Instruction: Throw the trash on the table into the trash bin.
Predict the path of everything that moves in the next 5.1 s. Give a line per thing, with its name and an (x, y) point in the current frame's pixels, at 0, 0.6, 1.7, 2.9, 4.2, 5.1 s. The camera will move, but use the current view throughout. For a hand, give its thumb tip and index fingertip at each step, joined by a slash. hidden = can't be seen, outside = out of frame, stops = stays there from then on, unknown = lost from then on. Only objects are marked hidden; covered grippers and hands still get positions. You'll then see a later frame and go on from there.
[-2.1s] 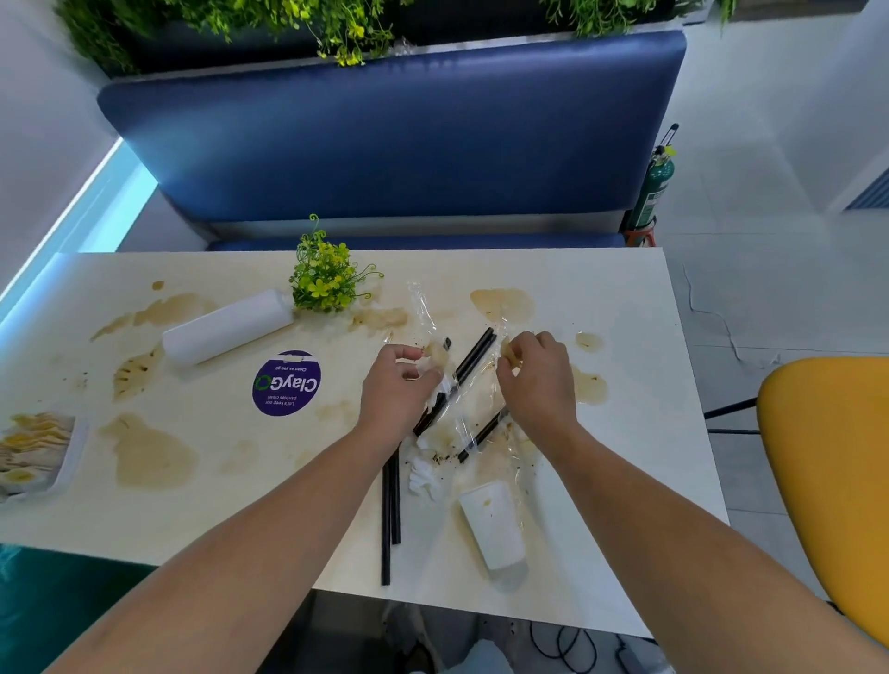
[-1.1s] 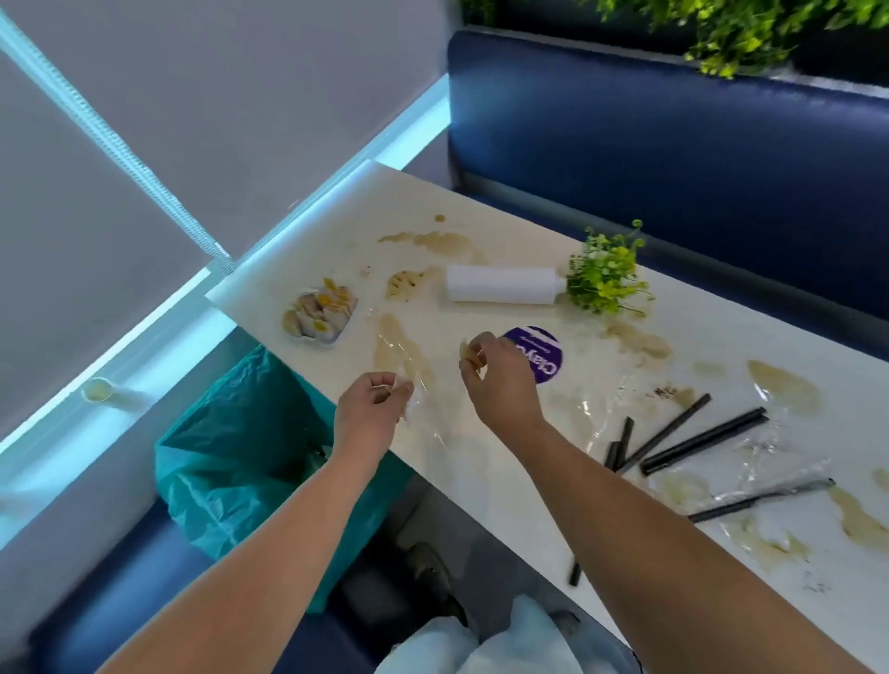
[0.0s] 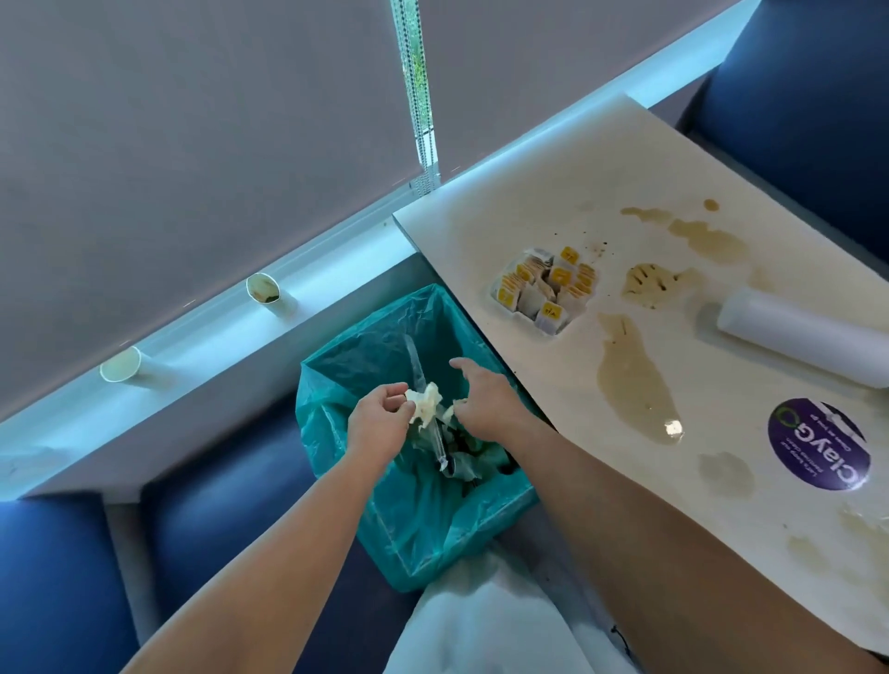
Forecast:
left hand: (411, 402)/(410, 388) (445, 373)/(435, 353) outside outside outside outside
right hand: (460, 402)/(454, 359) (508, 373)/(511, 340) outside outside outside outside

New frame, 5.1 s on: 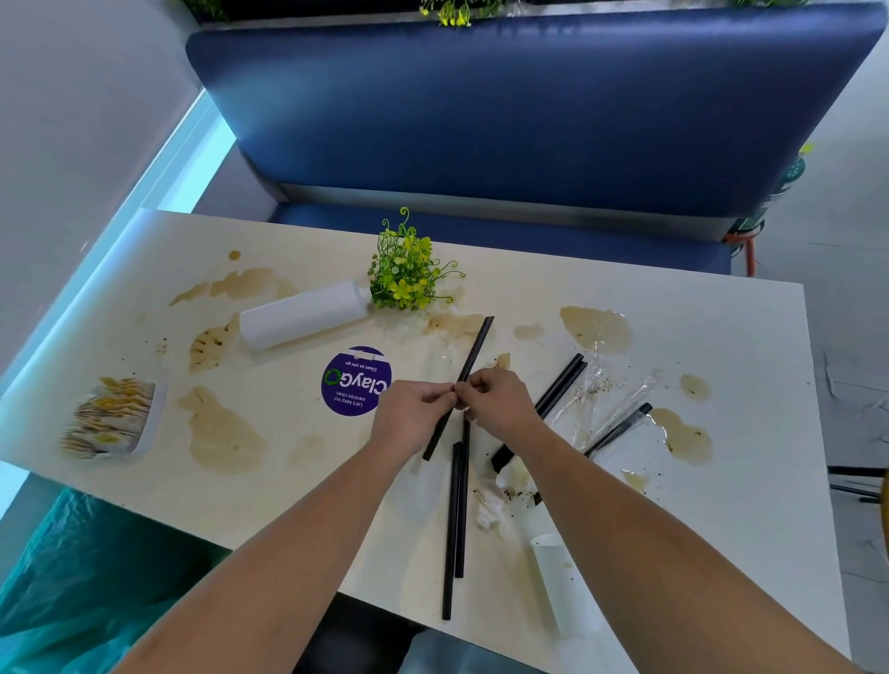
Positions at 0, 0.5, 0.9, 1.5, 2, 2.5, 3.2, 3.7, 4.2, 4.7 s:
black straw: (458, 386) (408, 358) (371, 339) (363, 336) (376, 335) (397, 354) (399, 380) (307, 414) (66, 500) outside
wet stained tissue: (454, 325) (454, 325) (454, 325) (440, 327) (453, 337) (472, 350) (475, 340) (402, 361) (214, 424) (67, 532)
left hand: (455, 395)/(458, 385) (405, 387)/(402, 360) (376, 372)/(375, 347) (372, 371)/(371, 347) (390, 363)/(386, 347) (409, 374)/(401, 357) (414, 382)/(402, 367) (344, 412)/(332, 394) (166, 478)/(154, 470) (42, 564)/(28, 568)
right hand: (461, 385)/(463, 399) (465, 364)/(457, 355) (464, 346)/(454, 317) (464, 347)/(454, 326) (476, 343)/(474, 342) (498, 338)/(500, 337) (491, 332)/(490, 335) (399, 349)/(399, 346) (201, 408)/(198, 406) (54, 518)/(47, 511)

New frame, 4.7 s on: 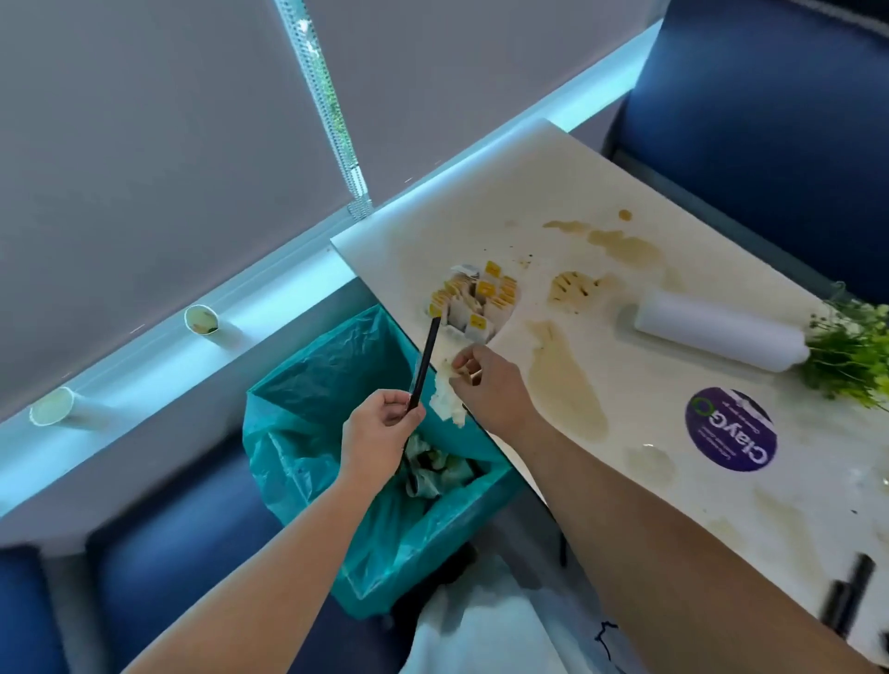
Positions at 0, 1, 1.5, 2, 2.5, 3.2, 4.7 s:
left hand: (424, 410)/(413, 405) (368, 397)/(346, 385) (452, 376)/(430, 351) (671, 457)/(649, 417) (860, 611)/(846, 573) outside/(885, 666) outside
right hand: (455, 379)/(457, 371) (427, 396)/(414, 372) (531, 371)/(531, 352) (788, 484)/(797, 462) outside outside outside

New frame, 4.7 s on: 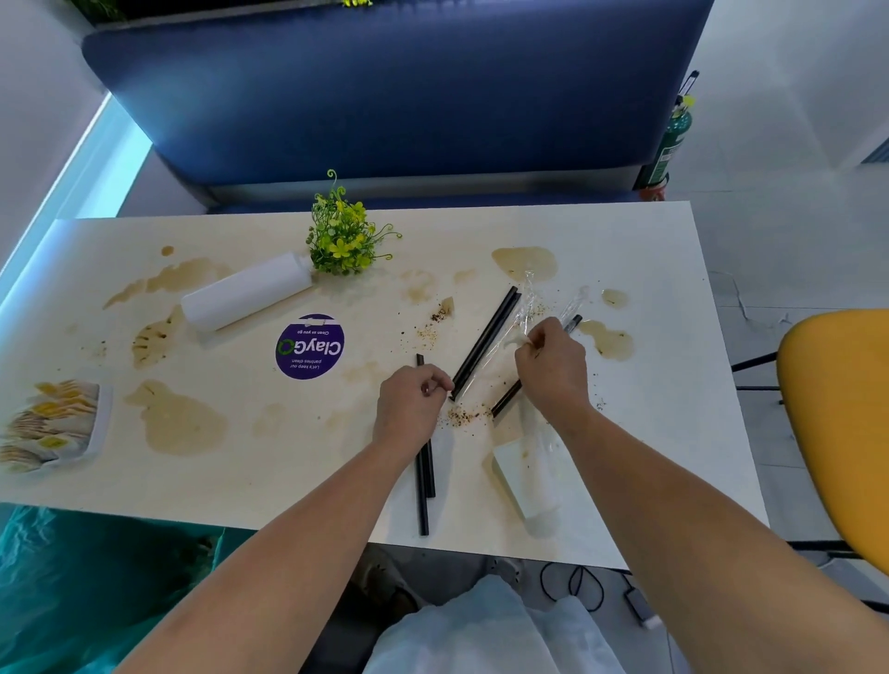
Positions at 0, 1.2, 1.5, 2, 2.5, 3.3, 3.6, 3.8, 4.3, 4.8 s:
small crumpled white tissue: (435, 388) hidden hidden (449, 355) (445, 352) (432, 341) (404, 343) (366, 353) (214, 402) (53, 501)
soiled tissue piece: (528, 342) hidden hidden hidden hidden hidden hidden (473, 290) (305, 310) (135, 400)
clear plastic straw wrapper: (486, 354) (482, 321) (481, 314) (477, 312) (477, 306) (468, 275) (435, 269) (392, 287) (205, 329) (29, 454)
clear plastic straw wrapper: (528, 308) (528, 308) (528, 308) (528, 308) (531, 314) (504, 296) (492, 272) (462, 266) (314, 272) (175, 377)
left hand: (438, 390)/(452, 391) (463, 363)/(467, 370) (468, 361)/(471, 366) (462, 351)/(466, 355) (457, 347)/(461, 349) (445, 335)/(451, 338) (416, 333)/(422, 336) (381, 342)/(385, 348) (216, 395)/(213, 388) (58, 492)/(53, 482)
right hand: (533, 346)/(529, 342) (543, 352)/(538, 355) (548, 353)/(539, 357) (550, 341)/(533, 321) (545, 350)/(527, 346) (516, 313)/(505, 303) (500, 295)/(490, 283) (472, 294)/(458, 283) (295, 322)/(278, 303) (111, 417)/(94, 394)

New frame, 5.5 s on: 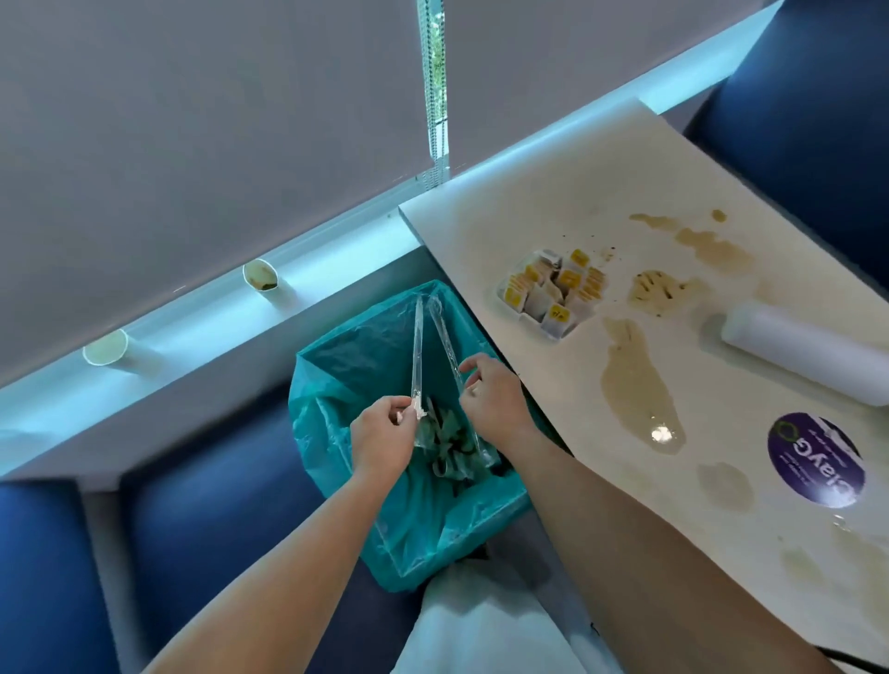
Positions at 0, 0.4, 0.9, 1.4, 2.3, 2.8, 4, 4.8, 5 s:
clear plastic straw wrapper: (418, 354) (391, 367) hidden hidden hidden hidden hidden hidden hidden
clear plastic straw wrapper: (456, 368) (448, 391) hidden hidden hidden hidden hidden hidden hidden
left hand: (410, 407)/(413, 402) (402, 404)/(397, 396) (408, 382)/(407, 373) (505, 348)/(495, 324) outside outside outside outside outside
right hand: (471, 395)/(461, 375) (429, 405)/(438, 383) (465, 376)/(469, 355) (570, 362)/(584, 339) outside outside outside outside outside

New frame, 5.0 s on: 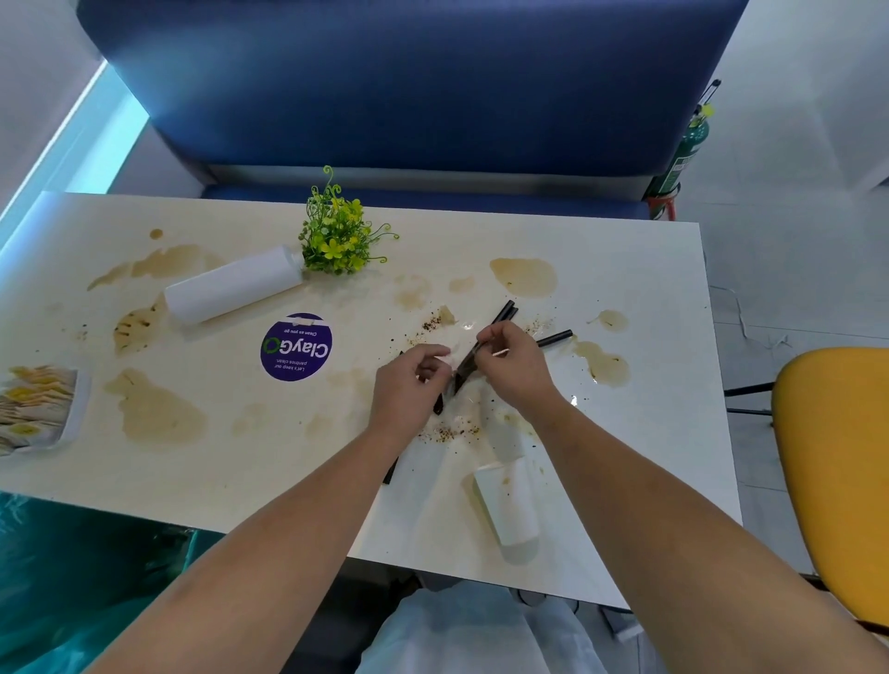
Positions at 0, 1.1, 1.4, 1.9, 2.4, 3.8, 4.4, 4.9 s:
black straw: (520, 346) (505, 327) (505, 327) (505, 327) (505, 326) (471, 296) (297, 358) (104, 434)
black straw: (393, 459) (369, 419) stops
black straw: (439, 404) (397, 422) stops
bunch of clear plastic wrappers: (465, 347) (467, 361) (470, 361) (446, 361) (424, 329) (376, 305) (216, 376) (2, 482)
left hand: (447, 367)/(449, 353) (446, 373)/(459, 360) (460, 370)/(468, 357) (446, 361)/(438, 349) (422, 338)/(415, 317) (383, 316)/(371, 295) (235, 384)/(216, 368) (52, 477)/(29, 465)
right hand: (485, 355)/(480, 344) (494, 367)/(488, 366) (471, 371)/(461, 364) (468, 368)/(446, 359) (502, 336)/(494, 316) (475, 311)/(460, 309) (309, 360)/(298, 360) (135, 432)/(121, 438)

